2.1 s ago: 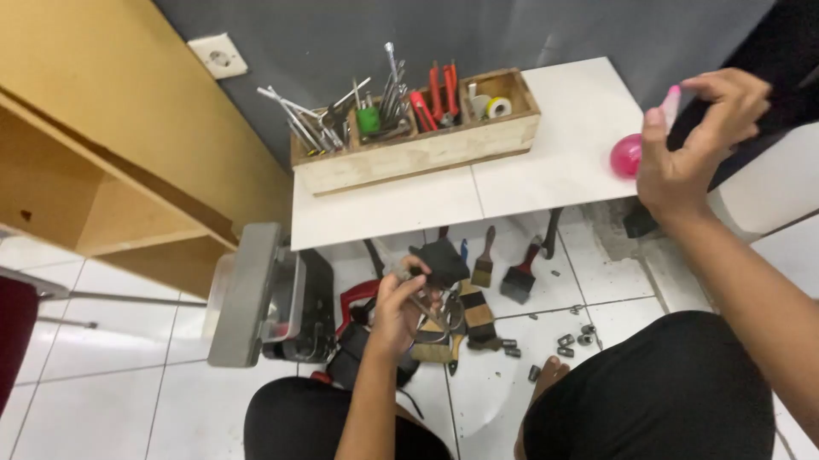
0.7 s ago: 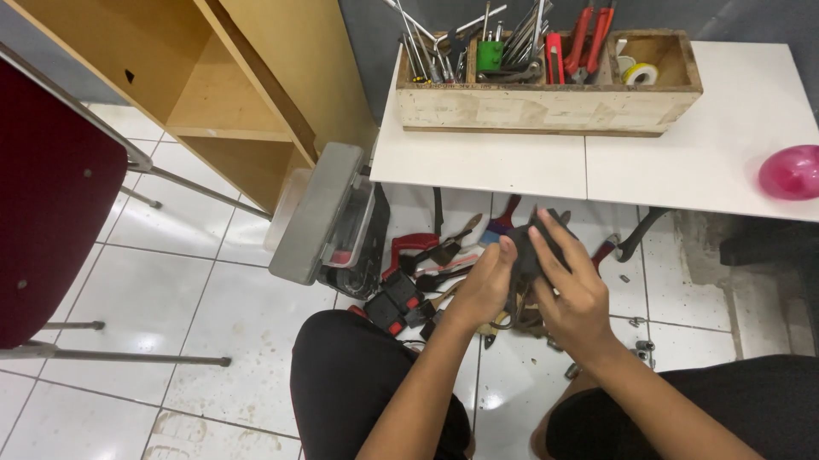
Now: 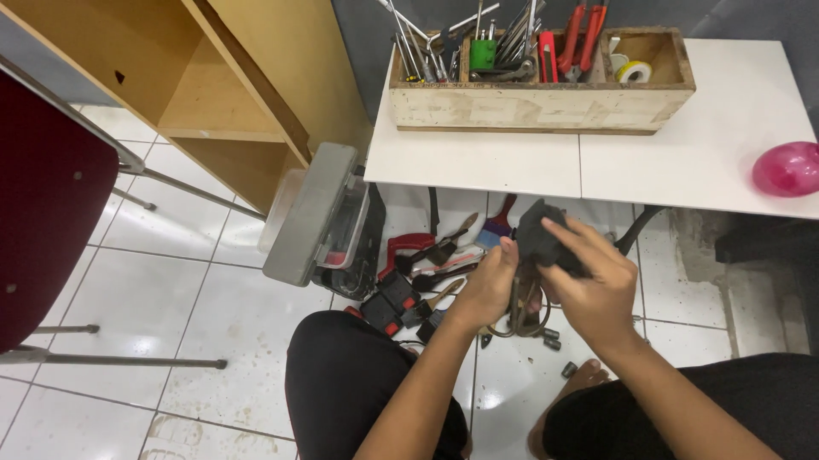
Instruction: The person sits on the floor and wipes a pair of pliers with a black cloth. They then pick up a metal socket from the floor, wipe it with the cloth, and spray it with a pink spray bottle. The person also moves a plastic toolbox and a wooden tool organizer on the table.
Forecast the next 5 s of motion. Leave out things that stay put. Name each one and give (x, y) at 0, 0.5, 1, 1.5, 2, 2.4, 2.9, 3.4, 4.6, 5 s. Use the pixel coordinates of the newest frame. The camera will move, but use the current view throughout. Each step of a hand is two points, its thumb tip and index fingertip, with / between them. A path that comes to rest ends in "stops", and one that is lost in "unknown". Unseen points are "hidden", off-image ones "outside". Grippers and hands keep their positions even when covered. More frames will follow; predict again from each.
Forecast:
metal shears with loop handles: (523, 291) (527, 297) (535, 293) (493, 248) (488, 241) (476, 245) (470, 240) (480, 239) (468, 235) (470, 235)
black cloth: (548, 240) (537, 275) (549, 230) (502, 283) (501, 264) (503, 296) (498, 282) (497, 264) (509, 277) (485, 268)
left hand: (508, 234)/(557, 283) (519, 214)/(557, 252) (504, 234)/(560, 285) (495, 219)/(524, 239) (481, 208)/(524, 229) (456, 198)/(504, 227) (445, 197)/(495, 218) (472, 204)/(514, 228) (447, 195)/(491, 210) (455, 199)/(485, 228)
right hand: (543, 254)/(547, 222) (531, 293)/(547, 271) (544, 234)/(554, 227) (502, 309)/(504, 285) (495, 281)/(495, 259) (498, 312)/(507, 292) (499, 303)/(503, 276) (490, 280)/(491, 252) (507, 291)/(521, 271) (475, 278)/(481, 259)

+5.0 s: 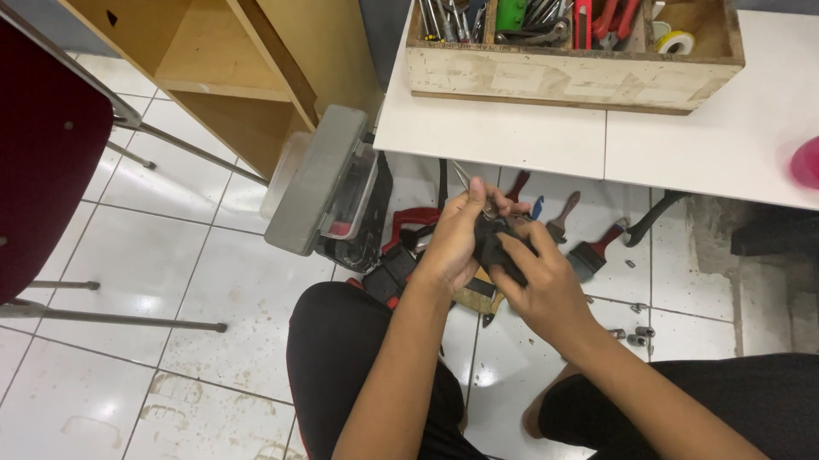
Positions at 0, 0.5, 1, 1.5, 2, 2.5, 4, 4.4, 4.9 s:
metal shears with loop handles: (488, 213) (478, 212) (483, 210) (499, 235) (489, 218) (484, 217) (479, 210) (491, 213) (482, 220)
black cloth: (500, 249) (540, 251) (510, 254) (520, 226) (531, 248) (509, 250) (522, 264) (512, 236) (580, 240)
left hand: (475, 173)/(505, 206) (446, 160)/(481, 193) (459, 164)/(508, 182) (486, 171)/(530, 185) (468, 166)/(514, 174) (462, 167)/(509, 177) (438, 161)/(465, 192) (485, 168)/(524, 194) (439, 163)/(477, 197)
right hand: (489, 259)/(496, 239) (533, 260)/(540, 242) (512, 272)/(518, 247) (522, 237)/(524, 213) (527, 265)/(531, 241) (513, 271)/(517, 243) (517, 281)/(523, 255) (509, 256)/(509, 227) (573, 235)/(561, 235)

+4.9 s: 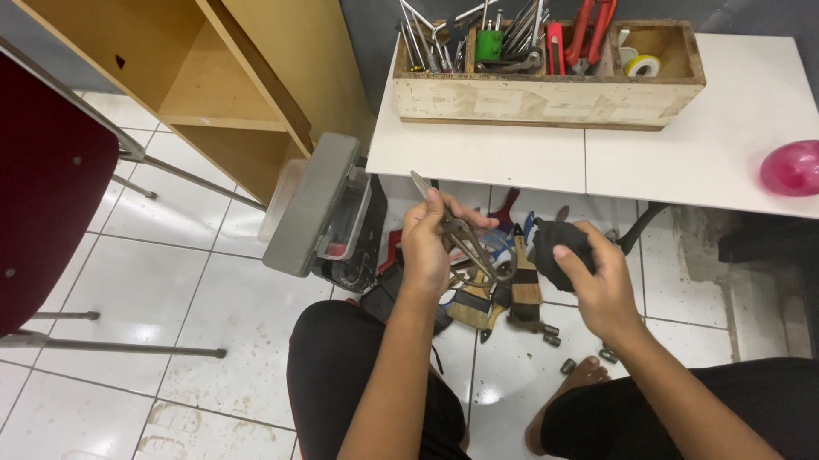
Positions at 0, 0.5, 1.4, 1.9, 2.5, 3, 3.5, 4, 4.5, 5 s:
metal shears with loop handles: (466, 236) (479, 245) (521, 237) (523, 255) (528, 268) (507, 249) (494, 251) (484, 235) (477, 230) (484, 230)
black cloth: (559, 252) (498, 303) (531, 265) (576, 220) (568, 212) (516, 255) (504, 257) (514, 261) (476, 302) (496, 242)
left hand: (423, 185)/(460, 214) (461, 198)/(484, 228) (506, 215)/(548, 209) (491, 209)/(559, 236) (495, 218)/(558, 255) (475, 204)/(550, 218) (494, 215)/(531, 212) (479, 203)/(506, 204) (464, 196)/(483, 205) (487, 201)/(509, 202)
right hand: (552, 247)/(542, 248) (469, 320)/(486, 285) (532, 271)/(535, 247) (589, 217)/(591, 205) (575, 214)/(587, 196) (516, 265)/(517, 244) (501, 270)/(501, 250) (523, 266)/(523, 244) (483, 319)/(471, 307) (501, 260)/(498, 240)

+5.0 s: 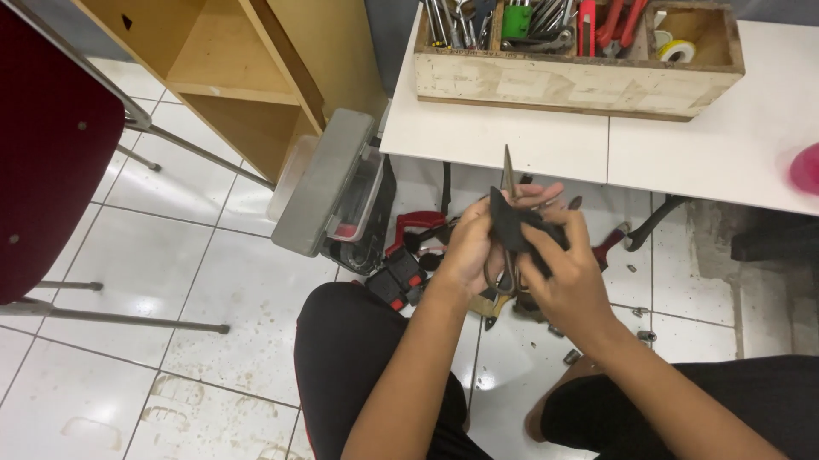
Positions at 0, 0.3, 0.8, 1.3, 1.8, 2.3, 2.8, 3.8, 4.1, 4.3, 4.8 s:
metal shears with loop handles: (508, 217) (504, 214) (511, 223) (493, 206) (509, 207) (500, 206) (516, 214) (502, 208) (484, 213) (504, 219) (489, 216)
black cloth: (520, 230) (507, 269) (534, 223) (533, 273) (514, 252) (536, 246) (513, 258) (539, 258) (552, 277) (570, 232) (531, 262)
left hand: (513, 187)/(536, 188) (491, 181)/(520, 188) (510, 186)/(541, 188) (477, 173)/(509, 178) (499, 181)/(530, 188) (496, 179)/(520, 186) (507, 190)/(530, 197) (509, 189)/(515, 199) (467, 171)/(476, 178) (502, 184)/(509, 191) (476, 179)/(485, 184)
right hand: (523, 248)/(522, 228) (515, 291)/(512, 273) (542, 239)/(540, 218) (546, 281)/(540, 260) (515, 273)/(517, 249) (549, 256)/(547, 231) (510, 280)/(511, 255) (544, 279)/(551, 247) (557, 291)/(554, 264) (574, 240)/(576, 221) (532, 269)/(542, 256)

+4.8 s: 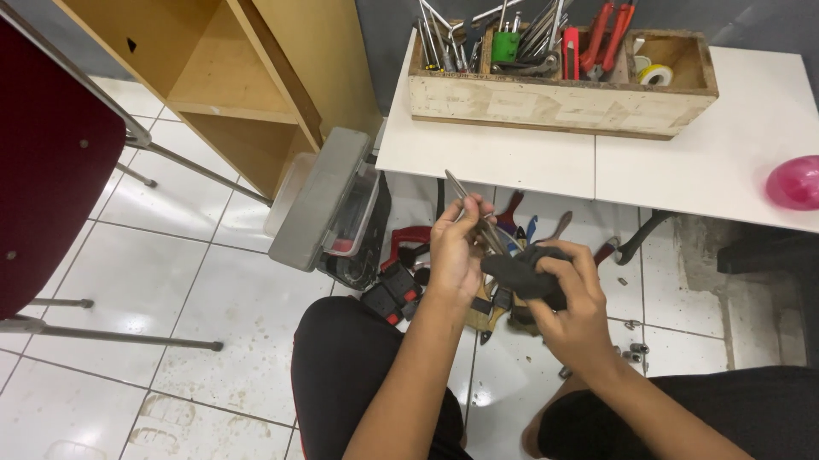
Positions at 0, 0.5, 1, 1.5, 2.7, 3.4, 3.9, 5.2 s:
metal shears with loop handles: (484, 230) (497, 229) (488, 226) (498, 217) (489, 226) (492, 226) (488, 231) (481, 226)
black cloth: (525, 275) (517, 284) (525, 288) (520, 259) (517, 288) (528, 240) (553, 248) (545, 256)
left hand: (470, 194)/(479, 200) (486, 196)/(497, 191) (469, 189)/(498, 185) (498, 198)/(527, 202) (473, 190)/(505, 187) (489, 202)/(511, 207) (461, 194)/(481, 201) (451, 196)/(468, 204)
right hand: (526, 282)/(535, 269) (511, 294)/(516, 286) (526, 310)/(522, 288) (521, 275)/(519, 251) (523, 305)/(515, 282) (538, 256)/(543, 226) (554, 259)/(561, 239) (540, 255)/(556, 255)

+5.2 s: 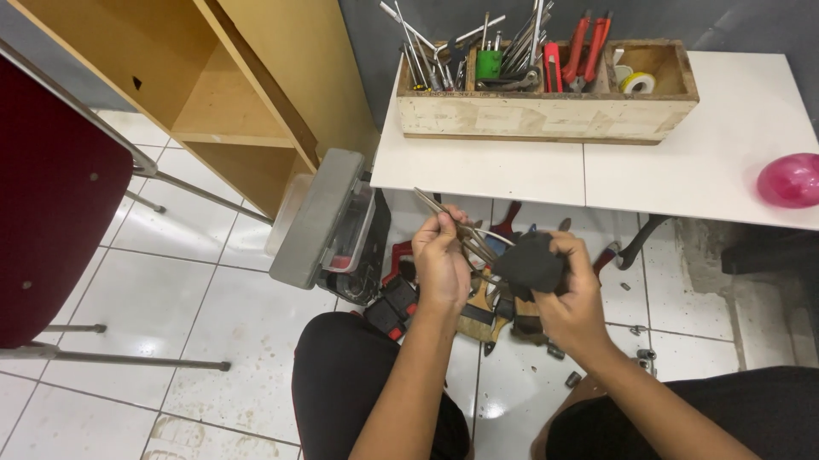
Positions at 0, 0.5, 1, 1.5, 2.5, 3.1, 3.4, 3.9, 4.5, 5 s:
metal shears with loop handles: (471, 238) (472, 239) (467, 242) (488, 240) (483, 250) (488, 244) (479, 250) (477, 251) (477, 245) (475, 241)
black cloth: (531, 264) (525, 272) (514, 288) (524, 281) (497, 297) (500, 277) (496, 306) (485, 296) (488, 285) (489, 279)
left hand: (440, 210)/(458, 217) (445, 209)/(464, 218) (445, 208)/(465, 216) (486, 215)/(503, 233) (472, 219)/(489, 224) (491, 225)/(501, 225) (476, 221)/(486, 221) (468, 219)/(482, 224) (472, 222)/(487, 227) (477, 219)/(487, 219)
right hand: (526, 264)/(542, 263) (516, 274)/(540, 271) (511, 297)/(530, 289) (526, 280)/(534, 265) (506, 311)/(503, 287) (506, 301)/(494, 267) (494, 323)/(492, 291) (489, 305)/(488, 274) (486, 291)/(485, 266) (488, 293)/(482, 261)

